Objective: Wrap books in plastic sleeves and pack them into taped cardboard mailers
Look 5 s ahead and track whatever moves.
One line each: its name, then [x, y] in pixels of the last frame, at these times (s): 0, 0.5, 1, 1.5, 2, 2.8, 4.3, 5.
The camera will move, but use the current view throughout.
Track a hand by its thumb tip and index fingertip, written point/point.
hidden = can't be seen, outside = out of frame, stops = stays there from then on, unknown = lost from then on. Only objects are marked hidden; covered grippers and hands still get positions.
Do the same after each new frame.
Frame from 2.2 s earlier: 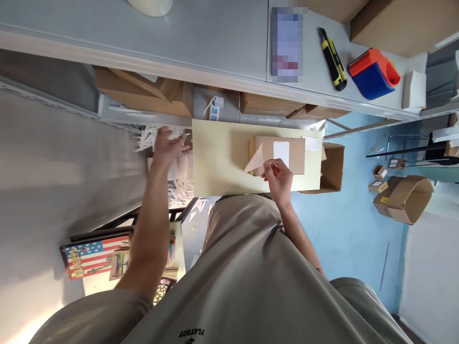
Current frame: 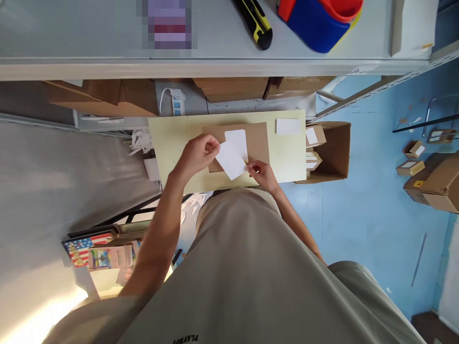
white adhesive label: [230, 160] [237, 147] [237, 147] [238, 147] [237, 145] [236, 149] [256, 156] [354, 161]
taped cardboard mailer box: [237, 146] [237, 146] [237, 146] [237, 146] [237, 146] [237, 146] [253, 174] [353, 178]
left hand: [221, 149]/[219, 149] [236, 133]/[232, 133] stops
right hand: [244, 166]/[248, 170] [246, 158]/[247, 163] [248, 159]/[247, 163] [239, 160]/[241, 162] [234, 155]/[234, 156] [233, 128]/[236, 133] [285, 183]/[294, 170] unknown

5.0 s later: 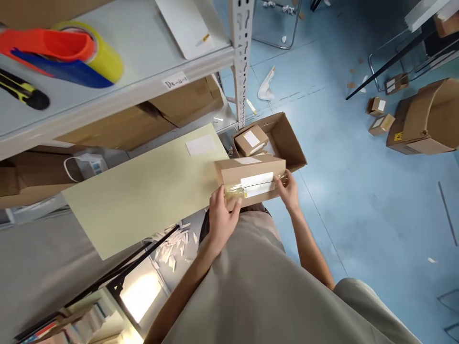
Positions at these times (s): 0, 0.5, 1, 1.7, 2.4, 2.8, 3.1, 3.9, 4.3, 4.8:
taped cardboard mailer box: [252, 180] [298, 132] [279, 146] hidden hidden hidden hidden hidden hidden hidden
left hand: [237, 198]/[225, 182] [291, 121]/[288, 107] [234, 187]/[230, 184] [125, 309]/[139, 300] outside outside outside outside outside outside

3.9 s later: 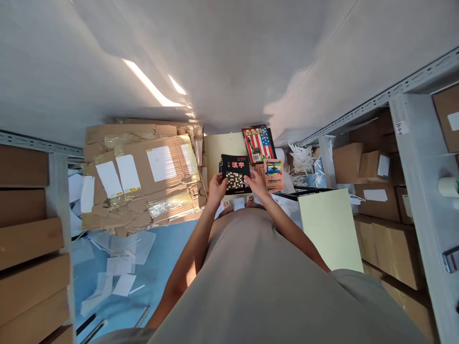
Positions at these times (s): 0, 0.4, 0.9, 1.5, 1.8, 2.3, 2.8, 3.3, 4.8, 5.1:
black crossword book: [236, 174] [240, 163] [259, 176] [309, 209] [349, 232] [381, 245] [374, 239] [373, 241] [369, 247] [372, 248]
left hand: [229, 176]/[227, 174] [236, 178]/[232, 168] [244, 182]/[246, 175] [308, 223]/[303, 218] [353, 257]/[352, 236] [402, 261]/[379, 249] [396, 254]/[378, 248] [388, 249]/[370, 233] [386, 249]/[381, 244] [387, 247]/[380, 244]
right hand: [243, 173]/[244, 168] [242, 179]/[245, 165] [274, 184]/[266, 178] [319, 237]/[321, 221] [378, 258]/[354, 254] [424, 277]/[393, 266] [408, 265]/[393, 252] [409, 270]/[387, 253] [400, 269]/[393, 258] [402, 271]/[398, 262]

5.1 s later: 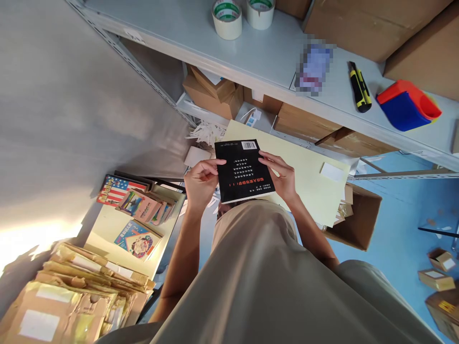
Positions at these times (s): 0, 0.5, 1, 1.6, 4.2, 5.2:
black crossword book: [244, 170] [244, 164] [242, 167] [241, 164] [239, 146] [239, 146]
translucent white wrapping sheet: hidden hidden hidden hidden [190, 153] [163, 153]
left hand: [223, 169]/[215, 176] [224, 173]/[224, 162] [223, 163]/[226, 176] [228, 168]/[228, 163] unknown
right hand: [266, 166]/[256, 161] [267, 163]/[262, 161] [264, 161]/[261, 171] [247, 165]/[249, 168] [190, 146]/[193, 143] [170, 137]/[182, 133]

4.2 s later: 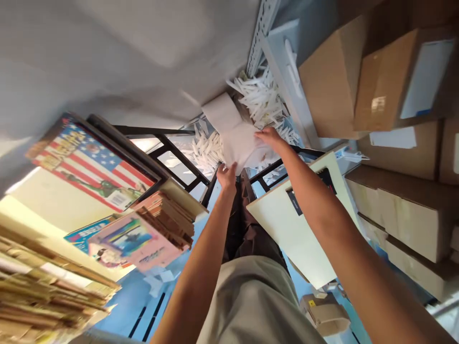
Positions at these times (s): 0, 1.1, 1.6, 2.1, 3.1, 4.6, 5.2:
black crossword book: [312, 191] [312, 191] [312, 191] [312, 191] [312, 191] [350, 197] [351, 239]
translucent white wrapping sheet: [242, 145] outside outside [386, 332] [334, 259] [333, 256] [351, 277]
right hand: [249, 135]/[256, 136] [299, 212]/[304, 188] [324, 279]/[324, 249] [363, 289]/[357, 279] [331, 245]/[337, 240] [297, 210]/[290, 220] [334, 253]/[319, 246]

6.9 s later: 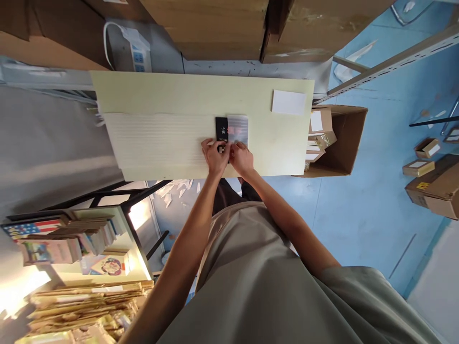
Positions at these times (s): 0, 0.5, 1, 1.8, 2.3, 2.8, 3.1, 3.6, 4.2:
black crossword book: [232, 135] [231, 140] [232, 137] [222, 142] [196, 140] [193, 143] stops
translucent white wrapping sheet: [176, 140] [172, 139] [171, 140] [156, 143] [147, 145] [149, 149] [146, 150] stops
yellow and black utility knife: outside outside outside outside outside outside outside outside [233, 128]
left hand: [228, 140]/[224, 143] [228, 143]/[228, 145] [247, 152]/[233, 141] [231, 156]/[225, 144] [198, 163]/[203, 164] [207, 159]/[211, 171] [209, 106]/[220, 132] unknown
right hand: [229, 149]/[228, 152] [241, 127]/[246, 127] [236, 120]/[241, 123] [223, 137]/[222, 125] [190, 129]/[190, 118] [194, 132]/[187, 118] [217, 92]/[208, 87] unknown

